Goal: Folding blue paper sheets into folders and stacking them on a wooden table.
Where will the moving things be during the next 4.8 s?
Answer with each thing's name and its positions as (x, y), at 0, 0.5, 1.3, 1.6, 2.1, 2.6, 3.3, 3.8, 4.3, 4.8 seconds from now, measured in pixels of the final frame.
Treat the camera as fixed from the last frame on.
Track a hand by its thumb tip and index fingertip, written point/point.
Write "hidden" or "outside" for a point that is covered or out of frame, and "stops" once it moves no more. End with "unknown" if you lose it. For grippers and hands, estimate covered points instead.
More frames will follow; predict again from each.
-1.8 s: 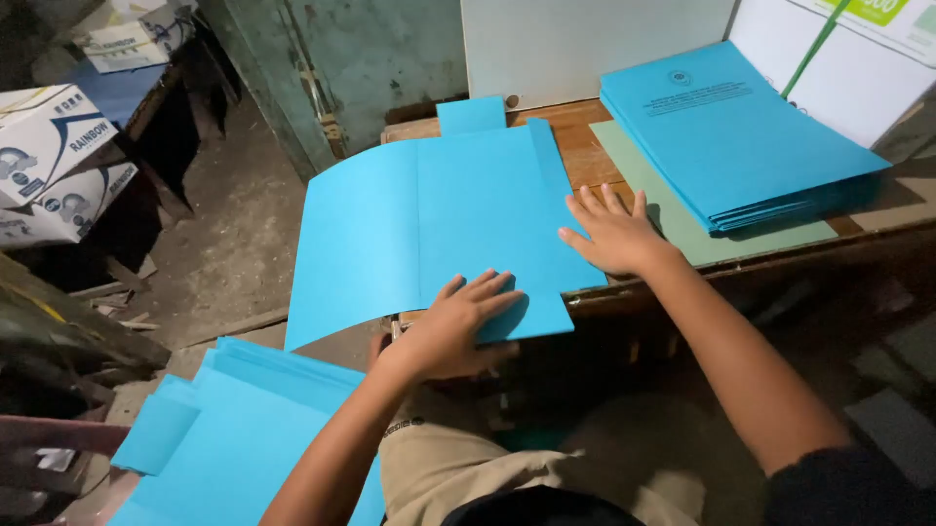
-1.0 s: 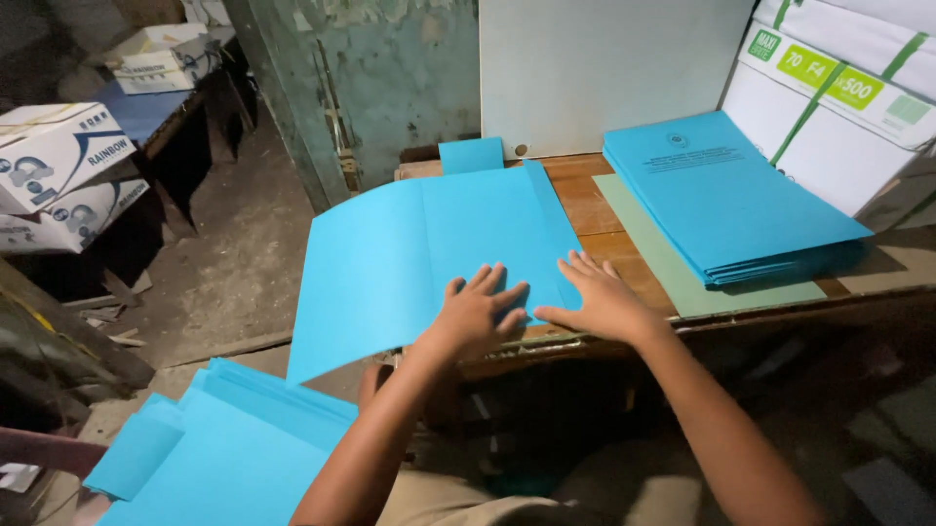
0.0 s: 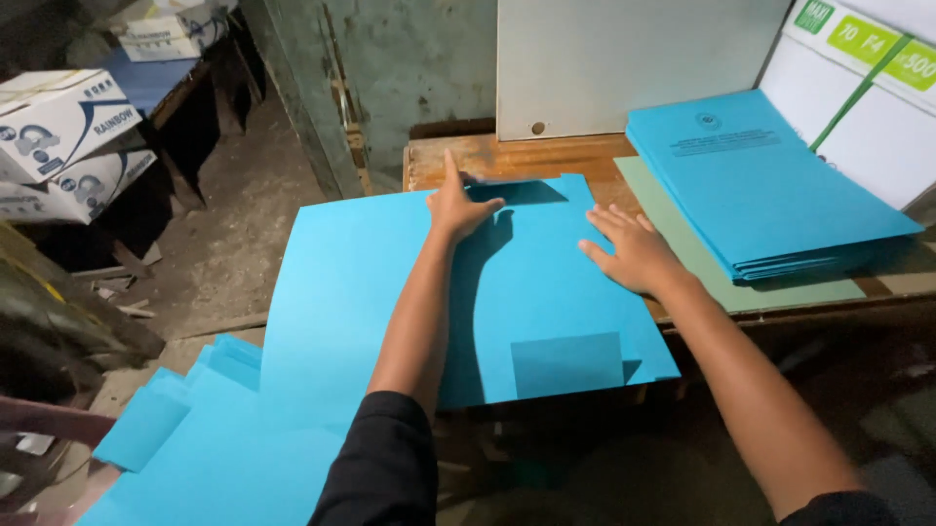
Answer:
blue paper folder: (475, 300) (474, 297) (480, 297) (482, 299) (477, 294) (472, 292) (476, 246) (478, 247) (489, 233) (565, 219)
left hand: (502, 205)/(447, 149) (523, 215)/(510, 202) (515, 210)/(478, 183) (519, 208)/(480, 182) (518, 210)/(480, 184) (535, 341)/(531, 290) (514, 298)/(503, 266) (413, 318)/(348, 298) (492, 306)/(496, 261) (567, 279)/(556, 242)
right hand: (580, 243)/(588, 219) (520, 199)/(531, 170) (520, 198)/(545, 174) (518, 202)/(550, 175) (570, 320)/(567, 270) (568, 307)/(566, 265) (570, 256)/(579, 224) (572, 253)/(585, 223) (577, 257)/(587, 220) (696, 186)/(649, 187)

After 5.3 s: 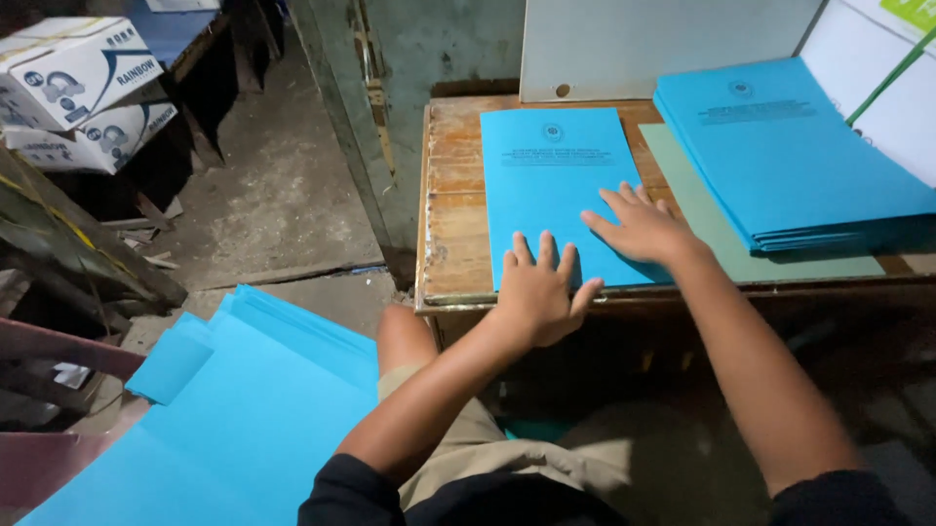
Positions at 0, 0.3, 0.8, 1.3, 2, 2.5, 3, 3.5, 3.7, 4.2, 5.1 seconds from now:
blue paper folder: (567, 194) (564, 198) (563, 199) (568, 199) (571, 203) (580, 213) (575, 212) (572, 213) (571, 227) (582, 233) (584, 234)
left hand: (599, 284)/(570, 249) (560, 259)/(537, 225) (552, 255)/(514, 209) (549, 304)/(511, 240) (547, 306)/(503, 228) (563, 325)/(496, 214) (549, 332)/(518, 220) (560, 332)/(524, 248) (587, 376)/(556, 286) (520, 215)/(487, 185) (549, 309)/(490, 233)
right hand: (578, 217)/(603, 196) (565, 227)/(600, 195) (565, 228)/(597, 196) (472, 194)/(486, 170) (461, 172)/(483, 146) (497, 217)/(492, 182) (520, 311)/(529, 252) (618, 261)/(637, 220) (603, 245)/(641, 213) (588, 252)/(627, 212) (503, 237)/(490, 214)

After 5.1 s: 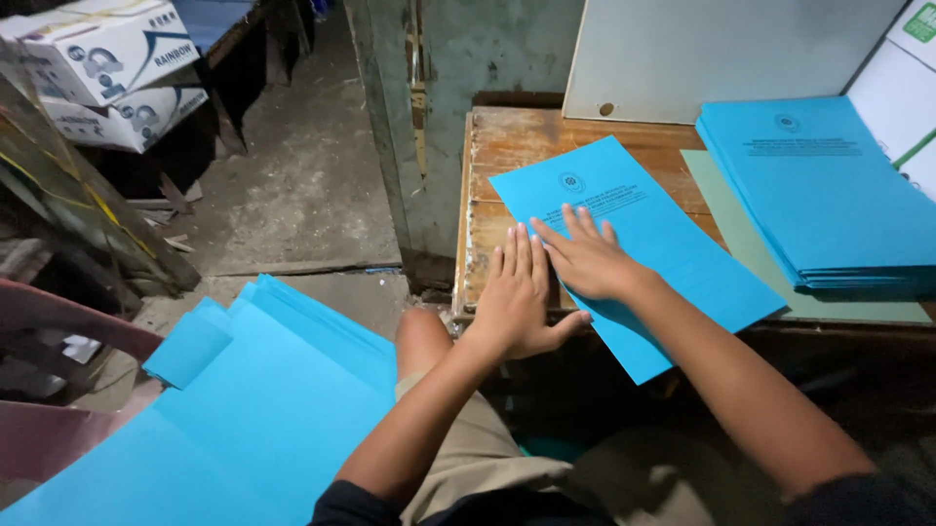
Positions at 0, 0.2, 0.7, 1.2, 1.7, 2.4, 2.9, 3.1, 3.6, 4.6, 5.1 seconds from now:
blue paper folder: (632, 251) (635, 253) (628, 255) (617, 253) (628, 255) (618, 242) (620, 240) (625, 242) (629, 247) (843, 184) (828, 191)
left hand: (593, 324)/(535, 242) (592, 325)/(530, 234) (586, 326)/(544, 236) (588, 323)/(559, 255) (589, 322)/(560, 255) (586, 328)/(555, 263) (596, 334)/(562, 259) (597, 329)/(566, 262) (622, 375)/(657, 330) (766, 358)/(768, 288) (646, 331)/(656, 293)
right hand: (546, 247)/(531, 223) (513, 216)/(495, 192) (557, 269)/(539, 233) (686, 291)/(703, 258) (583, 220)/(599, 190) (507, 244)/(489, 219) (653, 319)/(650, 278) (711, 281)/(728, 253) (712, 268)/(727, 251) (738, 235)/(755, 206) (597, 227)/(591, 205)

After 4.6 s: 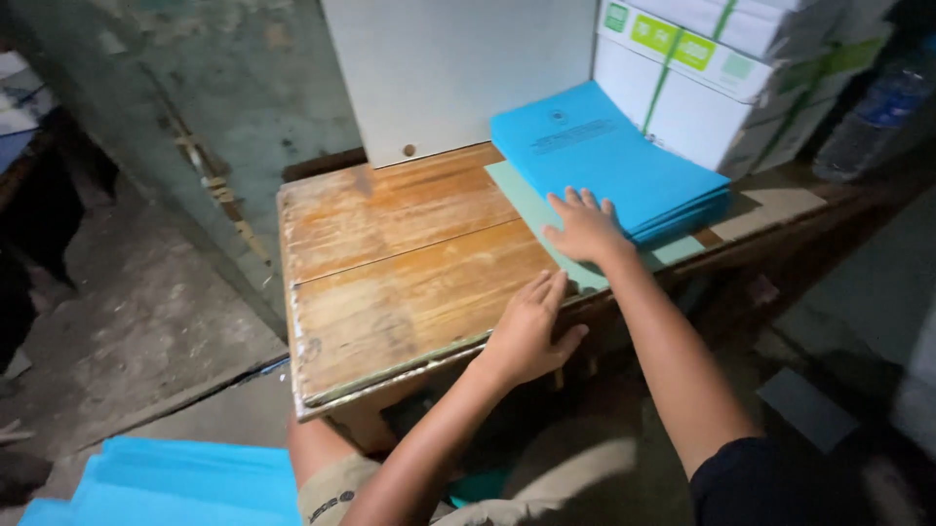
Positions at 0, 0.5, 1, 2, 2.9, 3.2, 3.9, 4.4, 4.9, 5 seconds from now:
blue paper folder: (175, 504) (175, 504) (175, 504) outside (185, 337) (324, 331) (339, 322) (339, 323) (339, 323) (333, 327)
left hand: (583, 334)/(563, 273) (465, 358)/(461, 319) outside/(88, 512) outside (306, 334)/(249, 272) (437, 335)/(406, 280) (440, 328)/(410, 278) (442, 326)/(411, 276) (436, 321)/(411, 277) (435, 319)/(410, 277)
right hand: (544, 227)/(550, 197) (425, 262)/(415, 243) (168, 492)/(150, 476) outside/(241, 508) (372, 273)/(362, 241) (461, 279)/(458, 287) (424, 272)/(442, 246) (399, 213)/(430, 190) (417, 270)/(445, 233) (424, 298)/(451, 251)

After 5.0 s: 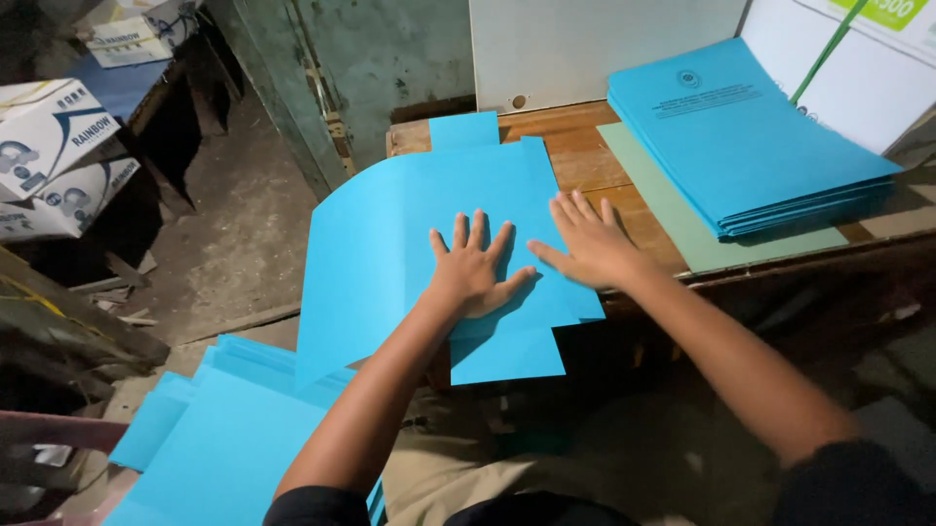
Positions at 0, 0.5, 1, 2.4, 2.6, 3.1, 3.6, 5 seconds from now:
blue paper folder: (439, 260) (435, 260) (443, 234) (431, 249) (447, 281) (475, 272) (465, 270) (466, 268)
left hand: (532, 269)/(509, 226) (533, 267)/(509, 224) (567, 236)/(539, 199) (524, 307)/(537, 273) (536, 356)/(551, 318) (504, 205)/(494, 180) (497, 178)/(455, 122) (519, 183)/(494, 162)
right hand: (525, 247)/(553, 206) (561, 327)/(561, 266) (608, 348)/(581, 270) (581, 272)/(587, 254) (597, 226)/(600, 223) (547, 162)/(573, 169) (549, 163)/(554, 141) (542, 185)/(560, 162)

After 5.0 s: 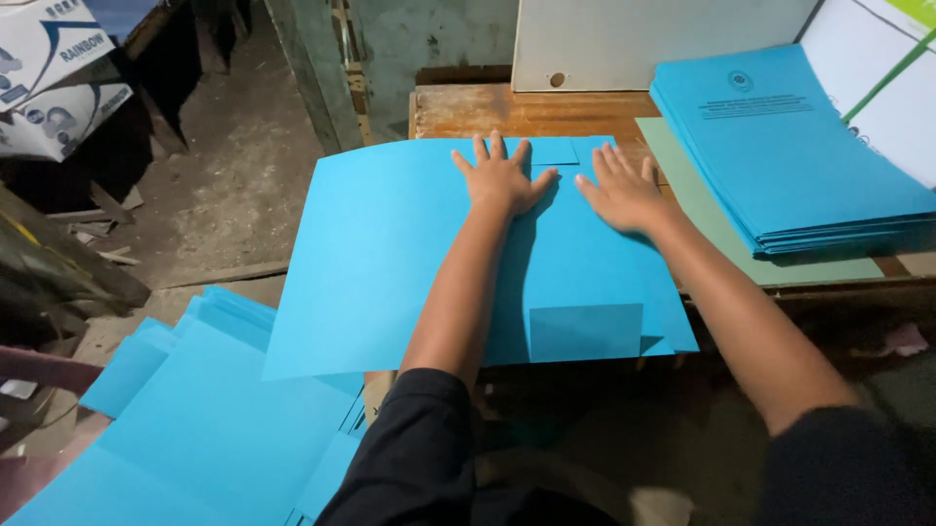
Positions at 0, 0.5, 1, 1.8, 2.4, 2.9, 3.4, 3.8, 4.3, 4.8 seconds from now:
blue paper folder: (490, 256) (474, 257) (481, 257) (488, 232) (560, 219) (577, 205) (574, 209) stops
left hand: (552, 170)/(526, 144) (550, 170)/(525, 143) (477, 358)/(465, 321) (518, 372)/(495, 307) (568, 332)/(586, 299) (610, 306)/(591, 255) (527, 200)/(482, 173) (500, 165)/(465, 147) (529, 287)/(487, 218) (529, 284)/(468, 203)
right hand: (575, 176)/(594, 153) (595, 256)/(619, 220) (597, 262)/(618, 217) (590, 252)/(608, 204) (676, 200)/(656, 182) (596, 284)/(597, 222) (570, 266)/(597, 227) (570, 270)/(596, 228) (540, 270)/(524, 239) (464, 186)/(450, 164)

